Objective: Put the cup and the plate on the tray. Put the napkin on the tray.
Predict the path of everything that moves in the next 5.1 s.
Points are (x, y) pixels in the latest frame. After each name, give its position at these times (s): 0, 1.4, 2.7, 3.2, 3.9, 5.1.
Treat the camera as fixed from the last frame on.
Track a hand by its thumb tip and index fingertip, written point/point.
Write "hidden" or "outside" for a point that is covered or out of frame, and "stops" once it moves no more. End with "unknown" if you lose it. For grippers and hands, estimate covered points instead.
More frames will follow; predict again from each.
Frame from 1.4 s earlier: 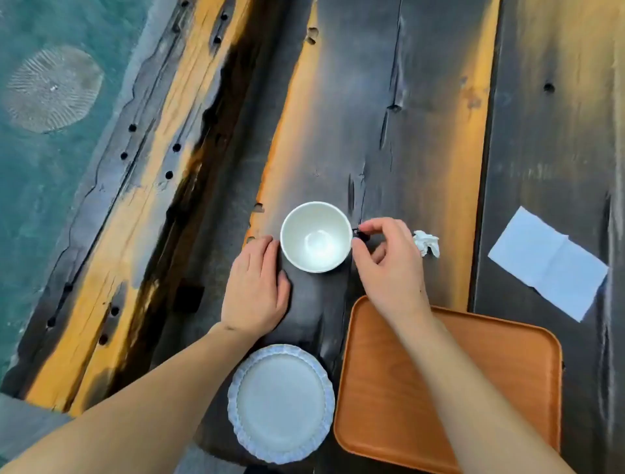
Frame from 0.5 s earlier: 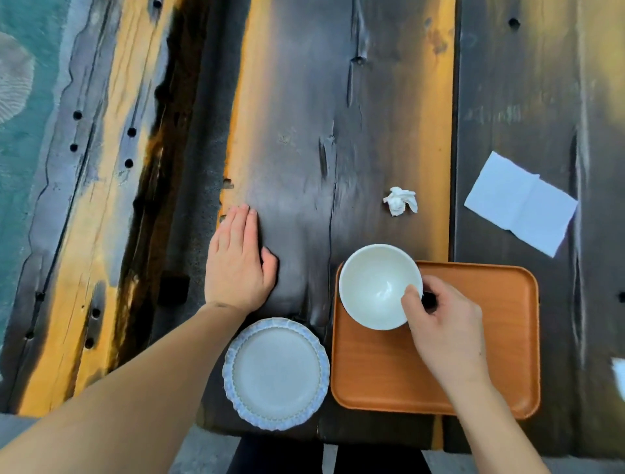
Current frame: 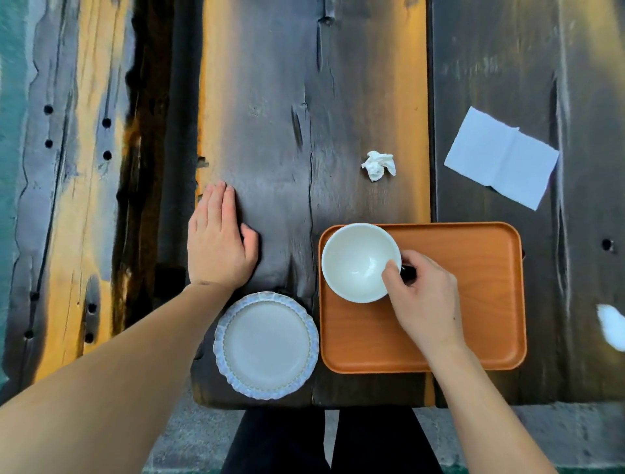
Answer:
black cup with white interior: (361, 263) (350, 249) stops
small plate with blue scalloped rim: (266, 345) (266, 345) (321, 368) (388, 342) (375, 329) (375, 329)
left hand: (241, 224)/(224, 189) (241, 224)/(226, 189) (248, 249)/(242, 217) (280, 295)/(268, 257) stops
right hand: (390, 263)/(386, 260) (406, 277)/(416, 266) (367, 352)/(359, 348) (430, 327)/(421, 322) (415, 310)/(409, 300) (373, 159)/(377, 157)

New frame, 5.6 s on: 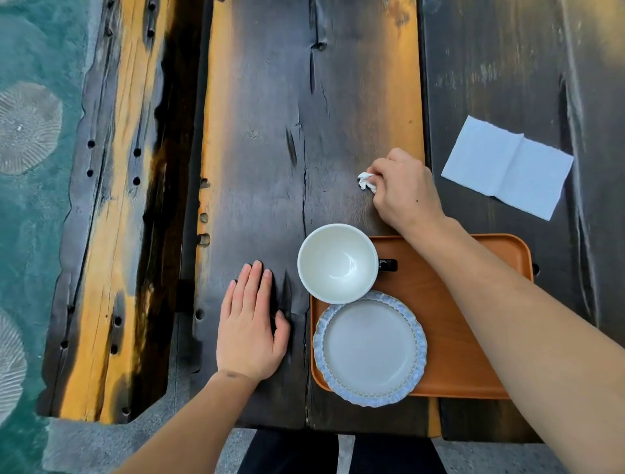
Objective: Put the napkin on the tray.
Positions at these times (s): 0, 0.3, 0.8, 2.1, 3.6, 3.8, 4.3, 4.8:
small crumpled tissue ball: (368, 182) (369, 184) (390, 204) (407, 269) (398, 263) stops
left hand: (277, 310)/(265, 272) (277, 310)/(264, 272) (277, 311)/(263, 272) (278, 311)/(263, 273) outside outside (558, 256)/(558, 252) (505, 168)/(485, 158)
right hand: (376, 176)/(374, 179) (357, 185)/(373, 184) (392, 195)/(387, 196) (406, 271)/(400, 263) outside outside outside outside

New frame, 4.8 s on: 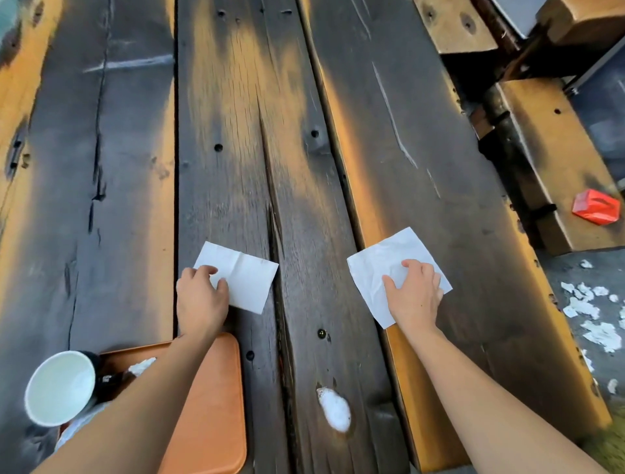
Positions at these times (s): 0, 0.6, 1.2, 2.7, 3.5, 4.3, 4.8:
smaller creased white napkin: (237, 276) (237, 276) (242, 276) (227, 371) (205, 396) (211, 422) (202, 415)
larger white napkin: (397, 274) (392, 281) (391, 284) (359, 325) (244, 411) (227, 435) (206, 408)
left hand: (219, 281)/(214, 272) (232, 271)/(223, 269) (229, 272)/(225, 276) (203, 367)/(208, 367) (215, 391)/(221, 392) (189, 388)/(204, 394) (182, 372)/(185, 374)
right hand: (388, 274)/(404, 264) (385, 275)/(400, 270) (399, 278)/(405, 278) (363, 322)/(364, 322) (230, 411)/(233, 389) (212, 414)/(223, 418) (219, 409)/(226, 404)

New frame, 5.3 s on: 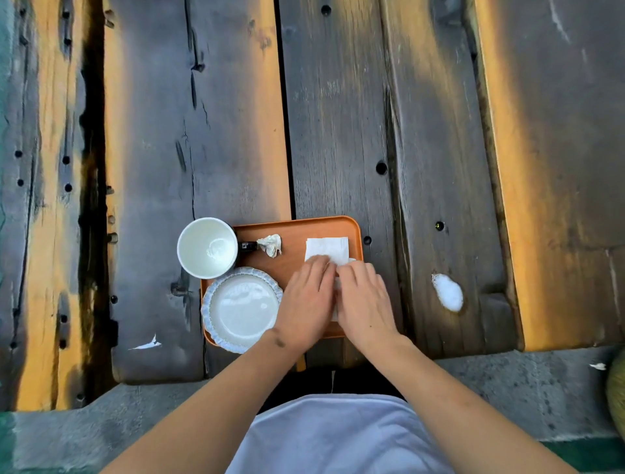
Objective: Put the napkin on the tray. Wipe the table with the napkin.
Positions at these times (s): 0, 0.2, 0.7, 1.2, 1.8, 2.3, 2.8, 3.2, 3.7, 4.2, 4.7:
larger white napkin: (329, 272) (329, 276) (330, 278) (330, 278) (330, 278) (461, 285) (451, 287) (443, 294) (452, 270) (446, 301) (466, 232)
left hand: (326, 289)/(328, 264) (328, 292)/(324, 262) (323, 249)/(314, 229) (334, 163)/(340, 140) (362, 166)/(364, 142) (361, 167)/(363, 141) stops
right hand: (340, 293)/(339, 274) (346, 293)/(345, 257) (345, 288)/(357, 257) (347, 280)/(359, 281) (350, 276)/(352, 283) (471, 286)/(469, 283) (435, 296)/(447, 281) (456, 312)/(438, 286) (453, 317)/(451, 287) (453, 297)/(445, 290) (473, 233)/(461, 232)

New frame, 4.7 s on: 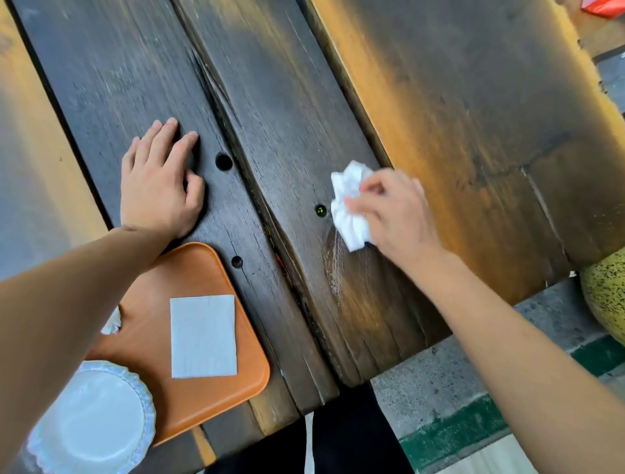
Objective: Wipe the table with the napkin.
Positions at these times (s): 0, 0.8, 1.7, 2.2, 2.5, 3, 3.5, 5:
larger white napkin: (353, 206) (345, 204) (347, 190) (365, 240) (351, 198) (414, 242) (388, 355) (356, 309)
right hand: (359, 206)/(349, 208) (351, 203)/(345, 202) (360, 192)/(350, 181) (379, 239)/(365, 242) (365, 197)/(356, 195) (428, 235)/(416, 229) (421, 365)/(400, 357) (361, 295)/(365, 314)

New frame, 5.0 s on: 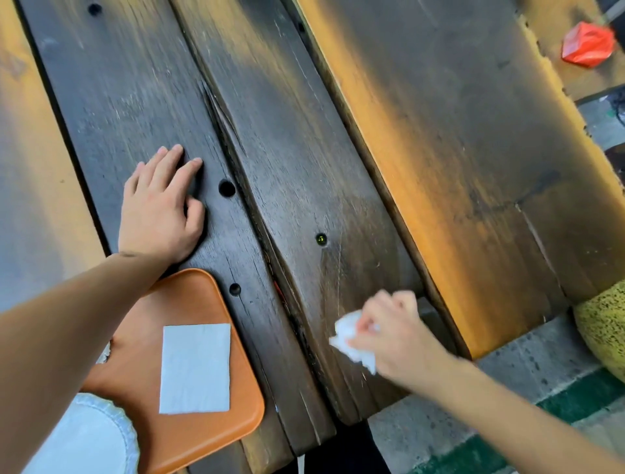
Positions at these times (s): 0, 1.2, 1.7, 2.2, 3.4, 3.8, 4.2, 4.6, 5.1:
larger white napkin: (354, 340) (362, 324) (338, 215) (354, 234) (369, 290) (341, 345) (356, 380) (410, 359) (372, 307)
right hand: (360, 326)/(364, 346) (370, 324)/(367, 321) (360, 218)/(352, 222) (376, 240)/(360, 242) (387, 313)/(375, 300) (373, 355)/(354, 350) (375, 380)/(366, 375) (430, 357)/(417, 354) (382, 292)/(372, 300)

